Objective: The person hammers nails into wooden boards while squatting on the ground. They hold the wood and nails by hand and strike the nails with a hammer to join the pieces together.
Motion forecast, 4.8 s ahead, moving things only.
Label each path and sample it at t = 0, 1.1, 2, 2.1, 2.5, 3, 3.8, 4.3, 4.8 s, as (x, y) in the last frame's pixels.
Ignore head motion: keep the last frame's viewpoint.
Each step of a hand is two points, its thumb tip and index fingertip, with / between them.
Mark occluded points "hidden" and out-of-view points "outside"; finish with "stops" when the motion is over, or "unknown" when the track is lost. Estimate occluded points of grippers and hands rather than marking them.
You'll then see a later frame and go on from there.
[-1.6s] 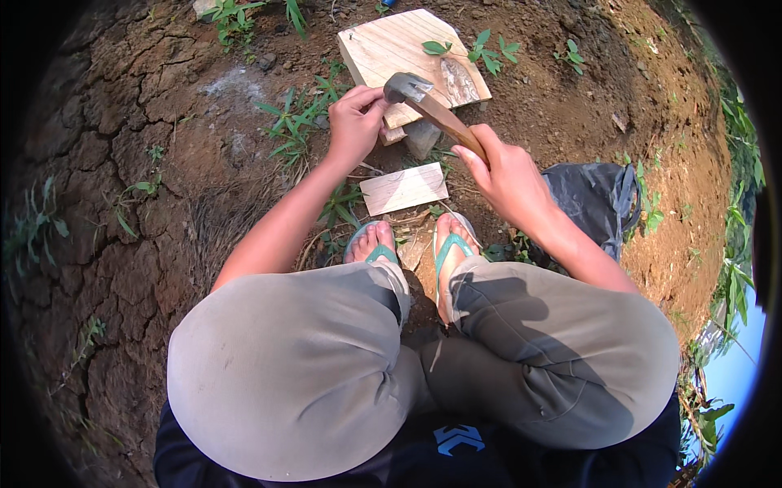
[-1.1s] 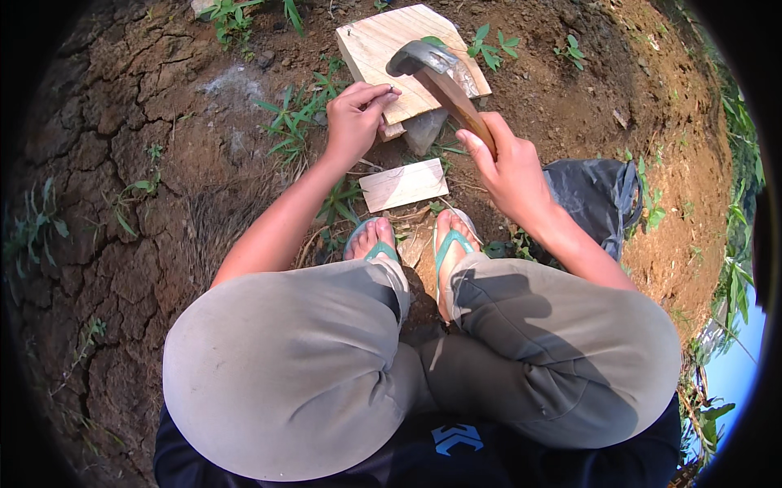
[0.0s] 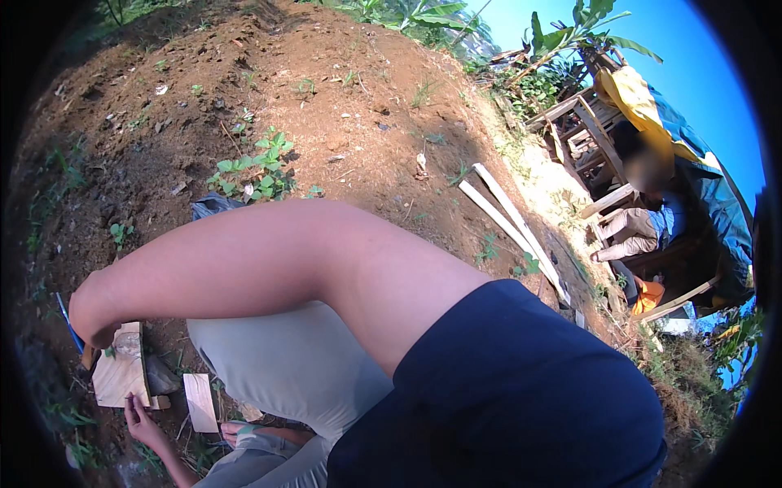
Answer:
claw hammer with wooden handle: (89, 355) (48, 147) (117, 363) (125, 370) (135, 376) (136, 377) (123, 366) (138, 380) (130, 371)
right hand: (109, 334)/(108, 330) (47, 195)/(54, 194) (145, 365)/(137, 353) (149, 366)/(140, 354) (159, 369)/(147, 358) stops

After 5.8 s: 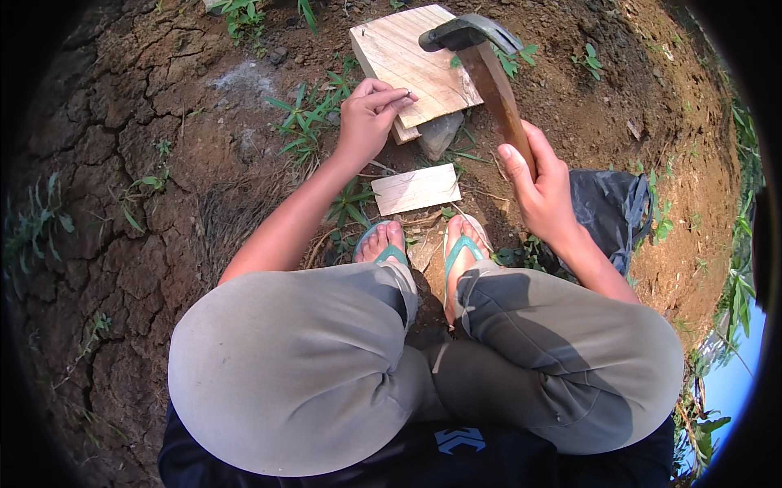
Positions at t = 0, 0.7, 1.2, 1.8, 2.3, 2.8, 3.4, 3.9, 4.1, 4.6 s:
claw hammer with wooden handle: (491, 83) (467, 106) (457, 113) (458, 118) (515, 118) (516, 171) (499, 172) (516, 215) stops
nailed-together pale wooden boards: (419, 66) (419, 66) (419, 66) (419, 66) (419, 66) (430, 76) (439, 75) (434, 71) (433, 72) (423, 90)
left hand: (404, 102)/(412, 93) (407, 106)/(410, 96) (404, 102)/(410, 94) (402, 99)/(406, 91) (405, 102)/(412, 93) (401, 109)/(374, 77) (399, 127)/(367, 79) (400, 125)/(368, 87) (397, 121)/(372, 87) (377, 145)/(350, 106)
right hand: (504, 151)/(506, 125) (493, 161)/(496, 132) (492, 163)/(493, 136) (490, 170)/(492, 143) (515, 166)/(517, 151) (522, 212)/(532, 189) (491, 173)/(497, 140) (470, 91)/(473, 100) (468, 94)/(471, 101) (464, 111)/(462, 116)

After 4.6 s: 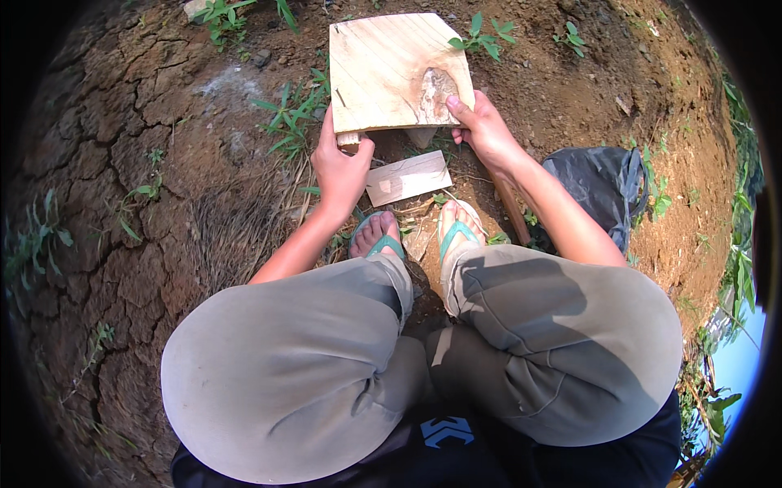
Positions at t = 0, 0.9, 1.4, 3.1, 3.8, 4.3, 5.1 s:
claw hammer with wooden handle: (505, 193) (505, 193) (505, 193) (505, 193) (505, 193) (486, 158) (511, 164)
nailed-together pale wooden boards: (398, 74) (384, 101) (388, 87) (387, 126) (398, 96) stops
left hand: (363, 136)/(334, 101) (325, 129)/(298, 104) (303, 101)/(295, 82) (342, 199)/(307, 144) (353, 160)/(325, 113) (363, 157)/(342, 119) (385, 153)/(350, 121)
right hand: (447, 96)/(446, 102) (452, 143)/(458, 138) (468, 109)/(468, 80) (451, 166)/(438, 170) (464, 135)/(439, 126) (503, 168)/(508, 136) (509, 187)/(518, 179)

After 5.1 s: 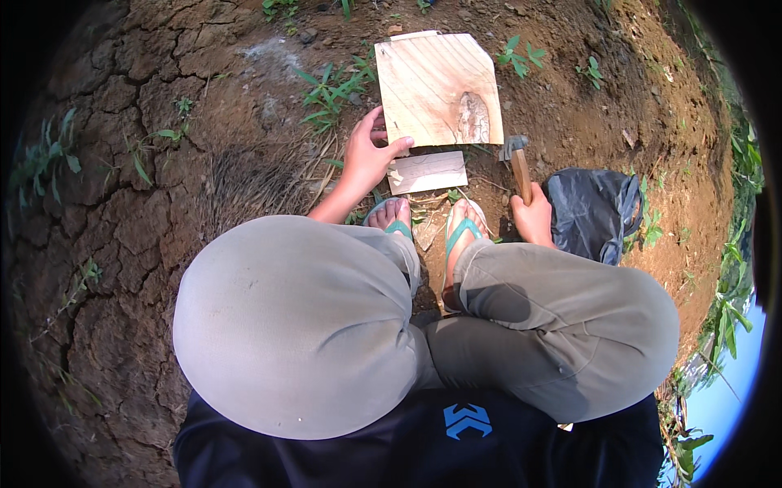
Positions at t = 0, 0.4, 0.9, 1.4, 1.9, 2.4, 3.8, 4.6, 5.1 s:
claw hammer with wooden handle: (522, 174) (555, 158) (543, 160) (536, 163) (534, 163) (609, 145) (435, 172) (432, 170) (495, 162)
left hand: (412, 143)/(383, 109) (410, 146)/(384, 114) (410, 160)/(388, 120) (406, 158)/(387, 118) (407, 159)/(384, 119) (405, 141)/(389, 111) (407, 133)/(405, 124) stops
right hand: (516, 196)/(525, 191) (545, 162)/(542, 168) (552, 155)/(536, 166) (542, 159)/(534, 175) (541, 160)/(533, 176) (595, 150)/(594, 150) (434, 201)/(446, 186) (430, 201)/(446, 182) (468, 152)/(479, 165)

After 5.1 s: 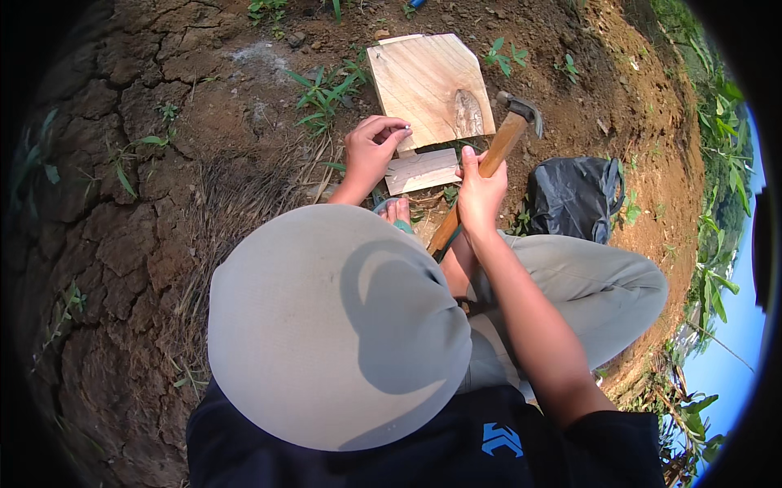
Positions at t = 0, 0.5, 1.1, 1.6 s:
claw hammer with wooden handle: (496, 154) (489, 143) (557, 111) (508, 140)
nailed-together pale wooden boards: (430, 93) (430, 92) (499, 39) (482, 68)
left hand: (404, 131)/(402, 126) (402, 131)/(400, 124) (409, 25)/(400, 5) (436, 60)/(458, 50)
right hand: (464, 148)/(473, 160) (455, 125)/(477, 130) (544, 71)/(542, 70) (510, 108)/(508, 106)

